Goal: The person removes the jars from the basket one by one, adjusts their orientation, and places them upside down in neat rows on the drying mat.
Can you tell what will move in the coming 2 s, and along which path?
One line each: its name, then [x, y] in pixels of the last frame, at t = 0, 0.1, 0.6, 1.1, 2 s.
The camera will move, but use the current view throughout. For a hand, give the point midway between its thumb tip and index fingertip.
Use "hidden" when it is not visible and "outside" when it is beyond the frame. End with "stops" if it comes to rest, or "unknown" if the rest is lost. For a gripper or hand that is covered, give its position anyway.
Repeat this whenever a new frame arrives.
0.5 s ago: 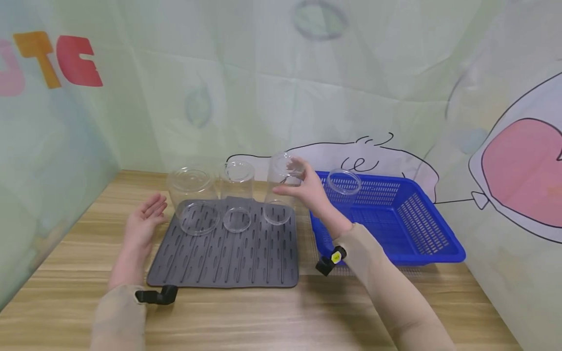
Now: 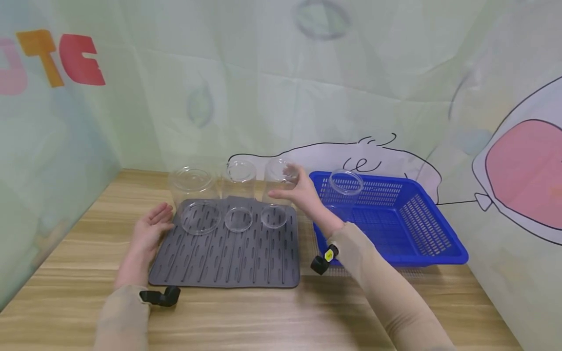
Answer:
right hand: [269, 178] [268, 178] [266, 180] [266, 179] [292, 171]

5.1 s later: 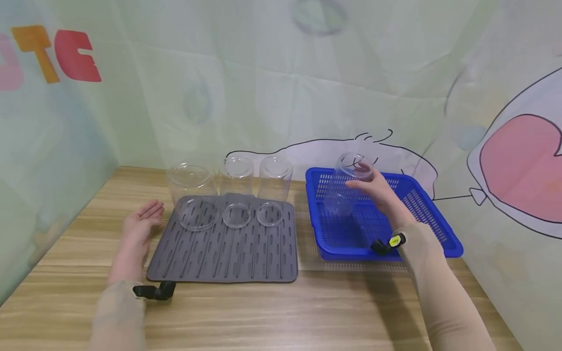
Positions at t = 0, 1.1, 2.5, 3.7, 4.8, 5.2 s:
wide clear plastic jar: [348, 185] [315, 163] [281, 198] [273, 186] [260, 189] [237, 198]
left hand: [154, 208] [174, 166] [242, 199] [231, 192] [180, 172] [141, 175]
right hand: [341, 173] [304, 161] [241, 203] [304, 179] [282, 177] [248, 185]

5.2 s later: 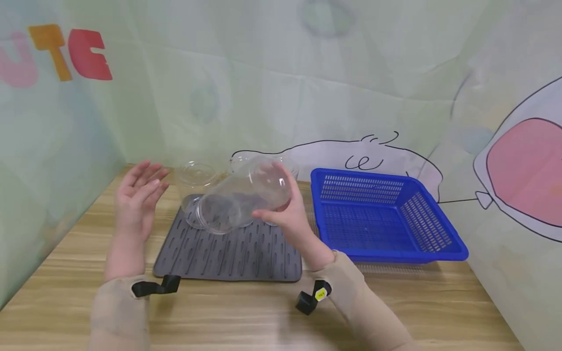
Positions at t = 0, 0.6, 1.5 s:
wide clear plastic jar: [243, 196] [211, 214] [194, 230]
left hand: [149, 172] [162, 194] [165, 206]
right hand: [254, 184] [211, 206] [187, 216]

